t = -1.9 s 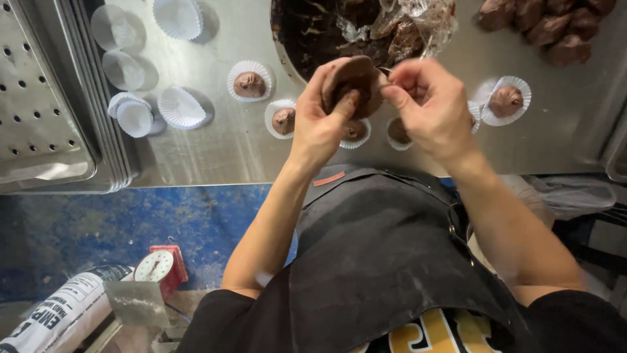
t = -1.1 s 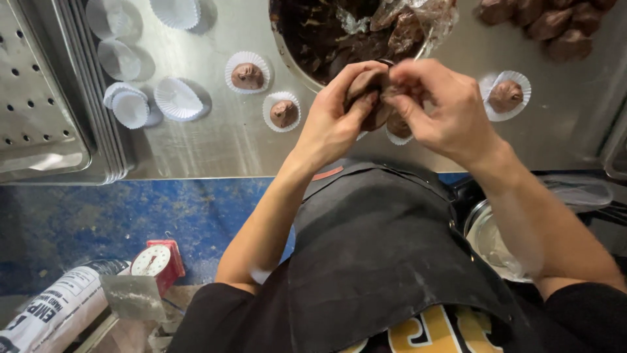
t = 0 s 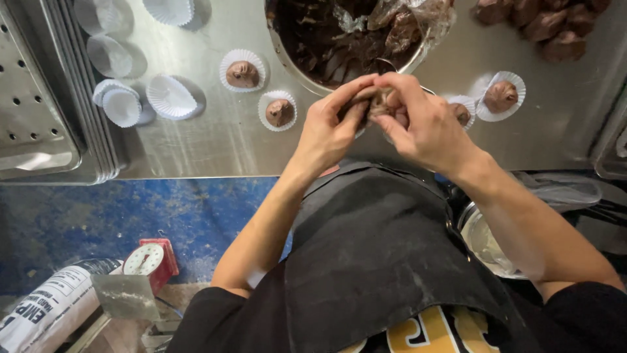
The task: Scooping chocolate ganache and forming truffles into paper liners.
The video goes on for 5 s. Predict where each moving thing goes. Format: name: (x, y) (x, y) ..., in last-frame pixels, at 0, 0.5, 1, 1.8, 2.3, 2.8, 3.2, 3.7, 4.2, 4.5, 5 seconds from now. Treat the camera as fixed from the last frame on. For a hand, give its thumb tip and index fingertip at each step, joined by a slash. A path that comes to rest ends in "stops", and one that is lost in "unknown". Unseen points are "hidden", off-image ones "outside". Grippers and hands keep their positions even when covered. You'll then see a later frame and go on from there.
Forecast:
chocolate dough piece: (373, 103) (366, 103) (362, 100) (363, 104) (361, 112) (348, 118) (269, 121) (172, 100) (237, 133) (253, 135) (253, 135)
white paper liner: (171, 98) (171, 98) (171, 98) (171, 98) (171, 98) (171, 98) (171, 98) (169, 96) (236, 133) (253, 135) (253, 135)
left hand: (363, 103)/(371, 75) (345, 85)/(372, 81) (336, 109)/(362, 72) (322, 80)/(372, 78) (326, 89)/(376, 85) (318, 106)/(360, 86) (244, 119)/(279, 93) (167, 146)/(187, 131) (142, 125)/(166, 109) (170, 144)/(179, 130) (247, 127)/(234, 103)
right hand: (377, 116)/(382, 100) (377, 113)/(376, 97) (386, 103)/(384, 87) (383, 105)/(388, 83) (380, 109)/(382, 101) (363, 121)/(363, 112) (281, 145)/(255, 111) (188, 104)/(160, 92) (250, 150)/(226, 111) (274, 159)/(249, 119) (503, 88)/(492, 105)

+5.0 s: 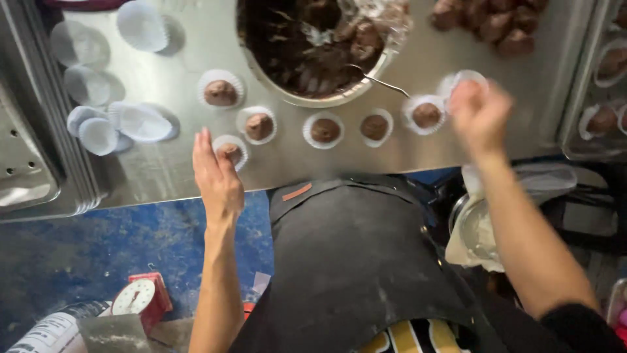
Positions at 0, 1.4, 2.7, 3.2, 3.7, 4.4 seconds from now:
chocolate dough piece: hidden hidden (341, 130) (341, 133) (318, 75) (304, 76)
metal spoon: (372, 79) (372, 79) (346, 67) (356, 80) (350, 85) (367, 69)
left hand: (220, 153)/(205, 130) (354, 74)/(365, 23) (342, 130)/(345, 119) (334, 129)/(342, 116) (298, 78)/(313, 61) (299, 79)/(300, 58)
right hand: (466, 89)/(458, 105) (312, 104)/(374, 0) (361, 80)/(367, 79) (385, 84)/(372, 81) (387, 117)/(370, 91) (384, 91)/(379, 75)

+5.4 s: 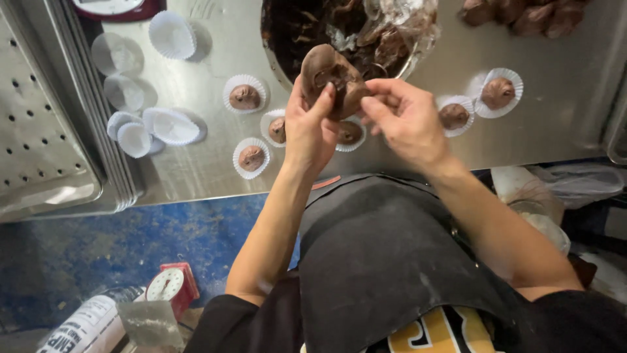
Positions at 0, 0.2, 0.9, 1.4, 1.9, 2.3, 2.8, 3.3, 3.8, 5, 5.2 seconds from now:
chocolate dough piece: (333, 82) (341, 84) (361, 100) (370, 107) (357, 102) (355, 104) (356, 107) (348, 115) (353, 111) (358, 115) (349, 120)
left hand: (327, 90)/(322, 65) (344, 96)/(331, 64) (362, 105)/(364, 76) (362, 110)/(369, 84) (327, 104)/(351, 70) (312, 80)/(350, 64) (309, 89)/(357, 80) (302, 131)/(344, 90) (299, 93)/(358, 86) (311, 100)/(352, 103) (291, 114)/(327, 91)
right hand: (370, 100)/(364, 85) (373, 92)/(372, 87) (389, 99)/(389, 88) (382, 114)/(381, 86) (369, 109)/(372, 102) (368, 117)/(367, 101) (359, 120)/(354, 92) (361, 120)/(357, 106) (372, 115)/(372, 105) (347, 127)/(342, 108) (335, 134)/(330, 122)

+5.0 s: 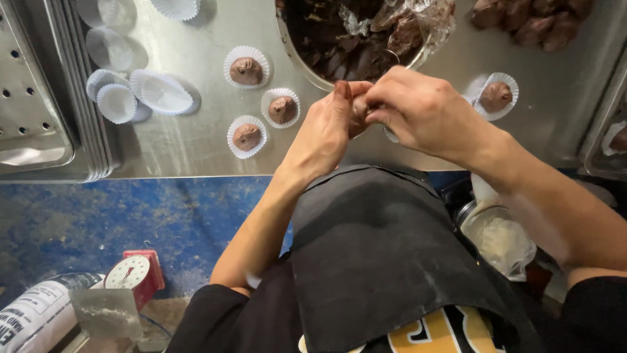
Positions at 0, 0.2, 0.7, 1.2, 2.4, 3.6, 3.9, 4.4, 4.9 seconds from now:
chocolate dough piece: (360, 112) (348, 117) (288, 101) (204, 16) (225, 99) stops
chocolate dough piece: hidden hidden hidden hidden hidden (451, 123) (449, 87) (430, 100) (414, 99)
white paper liner: (176, 7) (176, 7) (178, 5) (179, 3) (225, 99) stops
left hand: (338, 84)/(371, 94) (314, 97)/(346, 79) (209, 110)/(213, 83) (168, 72)/(185, 64) (313, 197)/(428, 146) (429, 16)/outside (391, 6)/outside (397, 15)/outside (405, 2)/outside
right hand: (369, 117)/(366, 96) (353, 124)/(350, 111) (247, 115)/(232, 84) (165, 17)/(143, 2) (447, 62)/(447, 51) (475, 22)/outside outside outside (496, 53)/outside

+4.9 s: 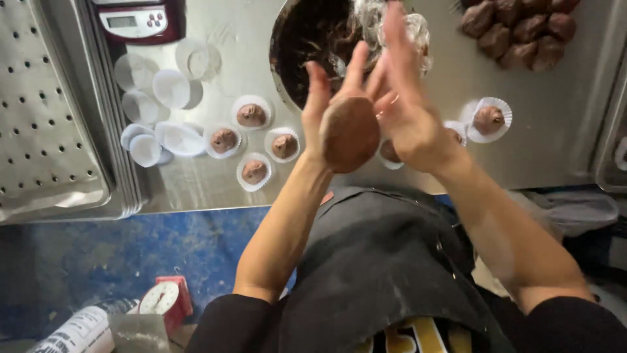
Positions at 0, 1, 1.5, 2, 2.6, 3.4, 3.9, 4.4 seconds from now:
chocolate dough piece: (350, 134) (314, 166) (336, 143) (335, 138) (314, 99) (328, 104) (323, 106) (316, 139)
metal spoon: hidden (379, 95) (350, 94) (356, 101) (377, 98) (353, 111) (364, 104) (369, 106)
left hand: (318, 64)/(362, 45) (304, 154)/(321, 146) (336, 142)/(338, 128) (329, 142)/(337, 122) (300, 95)/(309, 80) (313, 98)/(322, 82) (315, 98)/(320, 84) (309, 129)/(319, 118)
right hand: (364, 109)/(368, 46) (385, 102)/(385, 96) (359, 97)/(356, 95) (379, 110)/(365, 103) (396, 123)/(387, 106) (380, 111)/(369, 105) (386, 119)/(379, 103) (438, 109)/(435, 100)

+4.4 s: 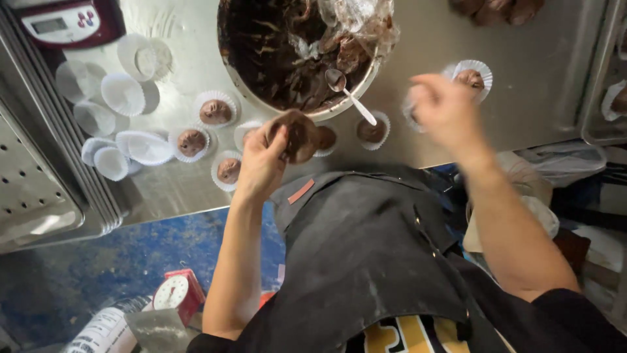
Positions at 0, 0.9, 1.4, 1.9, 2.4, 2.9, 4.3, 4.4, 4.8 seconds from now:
chocolate dough piece: (293, 136) (331, 137) (336, 142) (341, 146) (328, 136) (343, 138) (324, 145) (322, 146) (316, 136)
left hand: (283, 127)/(293, 114) (327, 137)/(327, 112) (339, 137)/(345, 114) (343, 152)/(353, 125) (320, 128)/(326, 98) (330, 132)/(340, 107) (289, 123)/(337, 105) (288, 117)/(340, 105) (268, 112)/(319, 98)
right hand: (419, 89)/(415, 80) (359, 133)/(358, 111) (355, 143)/(357, 121) (354, 148)/(348, 134) (344, 140)/(339, 126) (344, 148)/(337, 129) (336, 147)/(332, 132) (337, 151)/(331, 137) (337, 140)/(337, 133)

